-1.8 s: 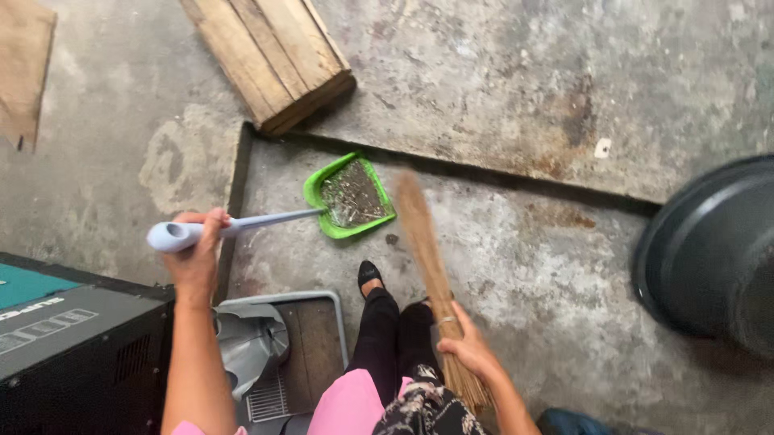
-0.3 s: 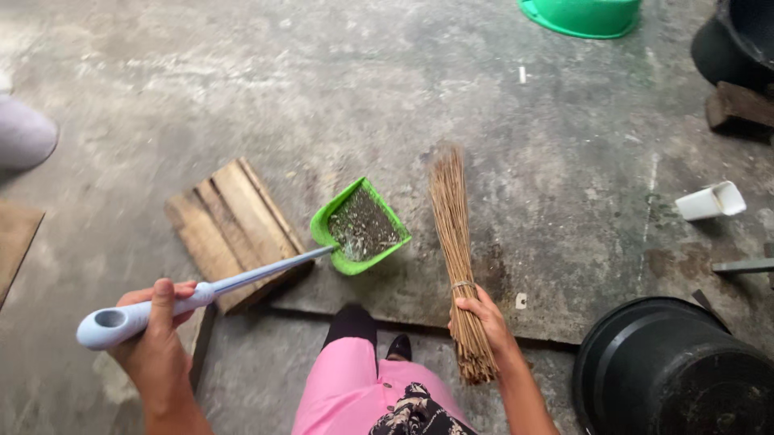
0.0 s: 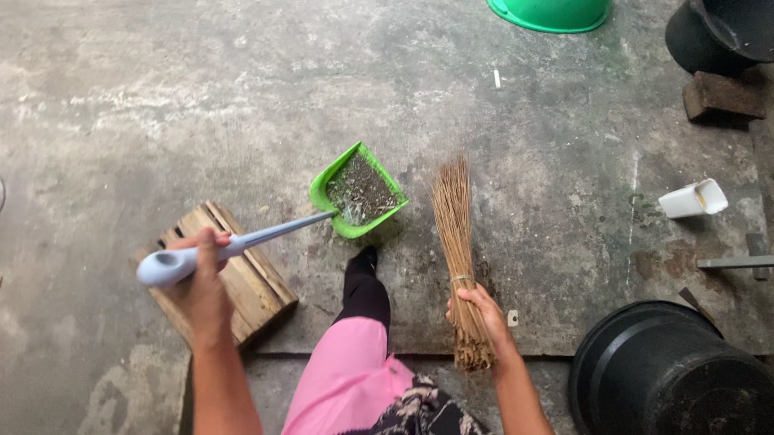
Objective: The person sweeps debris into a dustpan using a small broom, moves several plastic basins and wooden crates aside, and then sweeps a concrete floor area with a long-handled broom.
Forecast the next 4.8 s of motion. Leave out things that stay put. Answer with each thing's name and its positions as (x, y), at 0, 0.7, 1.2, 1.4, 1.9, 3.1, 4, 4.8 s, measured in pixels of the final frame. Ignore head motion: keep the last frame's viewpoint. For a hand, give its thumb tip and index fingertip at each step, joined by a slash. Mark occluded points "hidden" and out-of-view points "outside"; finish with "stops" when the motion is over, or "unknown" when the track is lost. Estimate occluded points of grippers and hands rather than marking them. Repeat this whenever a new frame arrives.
green dustpan with long handle: (357, 193) (439, 32) outside outside (757, 15) outside outside outside
small stick broom: (460, 263) (531, 111) outside outside outside outside outside outside
left hand: (207, 231)/(204, 238) outside outside outside outside outside outside outside
right hand: (463, 290)/(457, 284) (531, 129)/(513, 142) (685, 13)/(664, 24) (721, 11)/(700, 22) outside outside outside outside

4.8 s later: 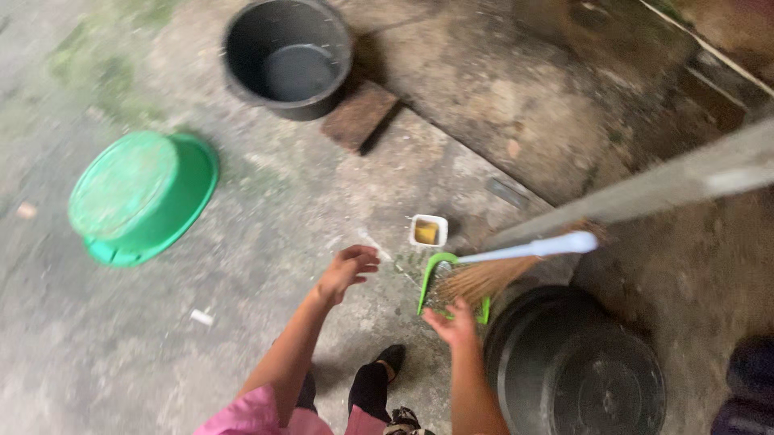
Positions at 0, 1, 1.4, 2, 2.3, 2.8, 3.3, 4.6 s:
green oval plastic basin: (143, 197) (143, 197) (143, 197) (146, 189) (142, 187) (126, 178) (28, 115) outside
left hand: (371, 257)/(376, 253) (74, 265)/(89, 266) (44, 211)/(61, 222) (72, 207)/(79, 225) (73, 202)/(75, 222) (46, 197)/(49, 220) outside (211, 419)/(228, 407)
right hand: (460, 294)/(444, 300) (160, 205)/(175, 211) (142, 134)/(162, 142) (206, 147)/(220, 156) (205, 142)/(224, 153) (193, 136)/(207, 146) (95, 104)/(105, 113) outside

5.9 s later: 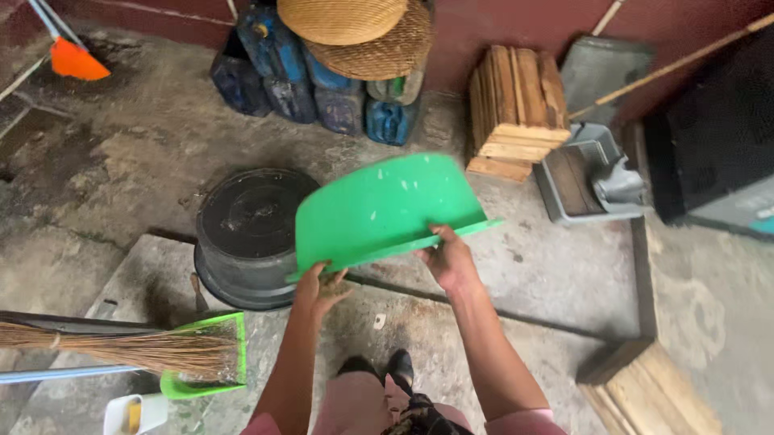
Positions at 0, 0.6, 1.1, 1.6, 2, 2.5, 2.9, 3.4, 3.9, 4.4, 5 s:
green oval plastic basin: (389, 214) (355, 57) outside outside outside outside outside hidden hidden hidden hidden
left hand: (323, 259)/(333, 259) (311, 76)/(299, 80) outside/(328, 2) (341, 6)/(336, 11) (358, 1)/(339, 3) (306, 41)/(298, 48) (253, 139)/(246, 148) (206, 314)/(207, 313) outside outside outside
right hand: (434, 224)/(428, 221) (413, 42)/(411, 35) outside outside/(393, 9) (405, 21)/(406, 24) (347, 57)/(346, 64) (279, 124)/(277, 129) (209, 256)/(213, 265) (89, 402)/(96, 410) outside outside

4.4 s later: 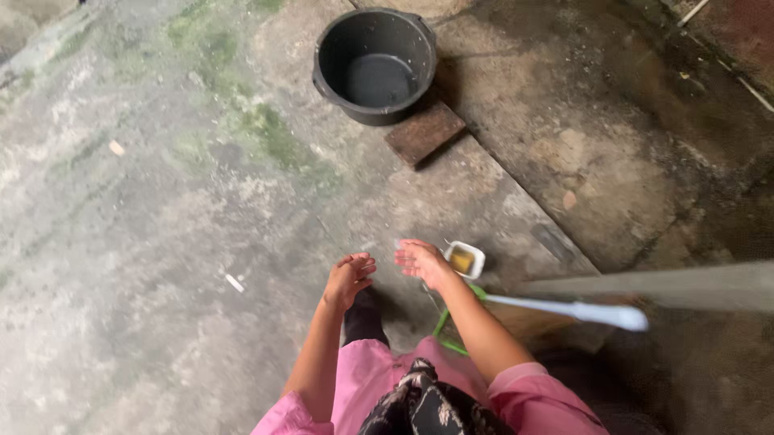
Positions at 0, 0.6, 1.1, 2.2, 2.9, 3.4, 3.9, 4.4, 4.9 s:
black plastic basin with handles: (375, 66) (375, 66) (375, 66) (372, 32) (330, 94) (311, 231) (291, 410) outside outside
left hand: (361, 259)/(366, 257) (301, 118)/(308, 120) (330, 33)/(336, 41) (317, 3)/(322, 13) (327, 50)/(334, 60) (270, 193)/(285, 197) (298, 336)/(319, 345) outside outside
right hand: (407, 242)/(402, 240) (345, 112)/(341, 118) (359, 68)/(359, 79) (366, 26)/(371, 37) (346, 85)/(353, 107) (309, 241)/(293, 251) (326, 427)/outside outside outside

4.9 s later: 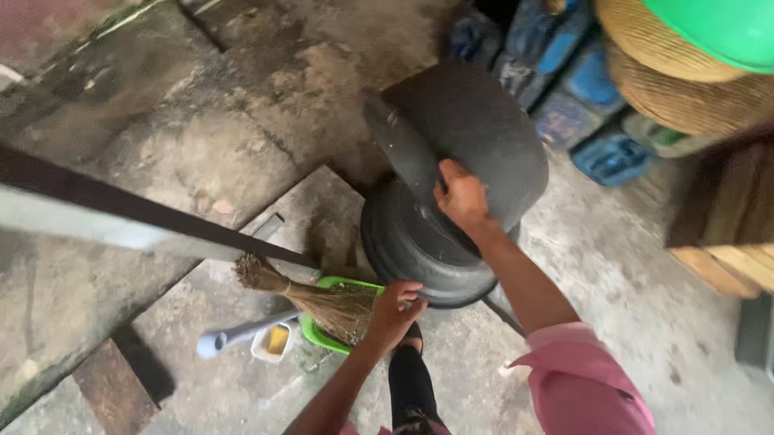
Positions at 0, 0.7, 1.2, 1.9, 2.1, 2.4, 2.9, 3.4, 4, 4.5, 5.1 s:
black plastic basin with handles: (457, 151) (378, 181) (384, 198) (391, 211) (391, 211) (391, 211) hidden hidden hidden hidden hidden
left hand: (424, 302)/(417, 285) (387, 282)/(380, 275) (398, 282)/(391, 277) (481, 334)/(476, 332) (508, 412)/(509, 401) outside outside outside outside outside outside
right hand: (438, 182)/(443, 172) (393, 254)/(389, 250) (414, 266)/(414, 264) (502, 325)/(507, 317) (543, 412)/(552, 405) outside outside outside outside outside outside

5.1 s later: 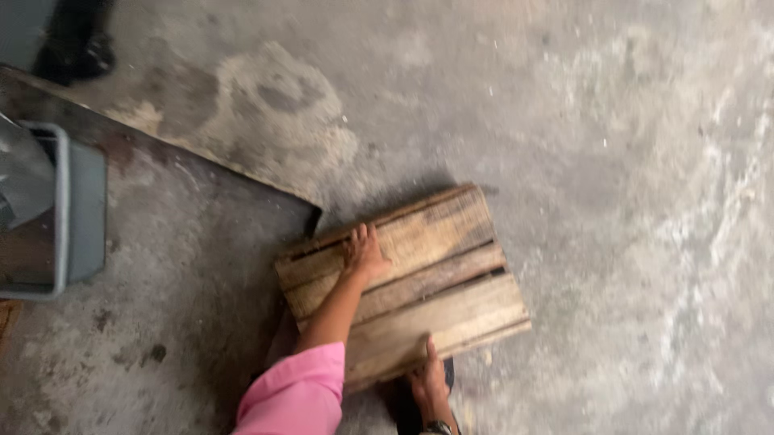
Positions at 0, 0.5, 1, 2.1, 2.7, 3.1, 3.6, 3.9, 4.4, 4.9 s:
slatted wooden crate: (403, 285) (366, 306) outside outside outside outside outside outside hidden hidden
left hand: (390, 263)/(369, 222) (335, 272)/(300, 228) outside outside outside outside outside outside outside outside
right hand: (434, 338)/(426, 340) (402, 361)/(394, 351) outside outside outside outside outside outside (114, 265)/(162, 245) (112, 37)/(159, 37)

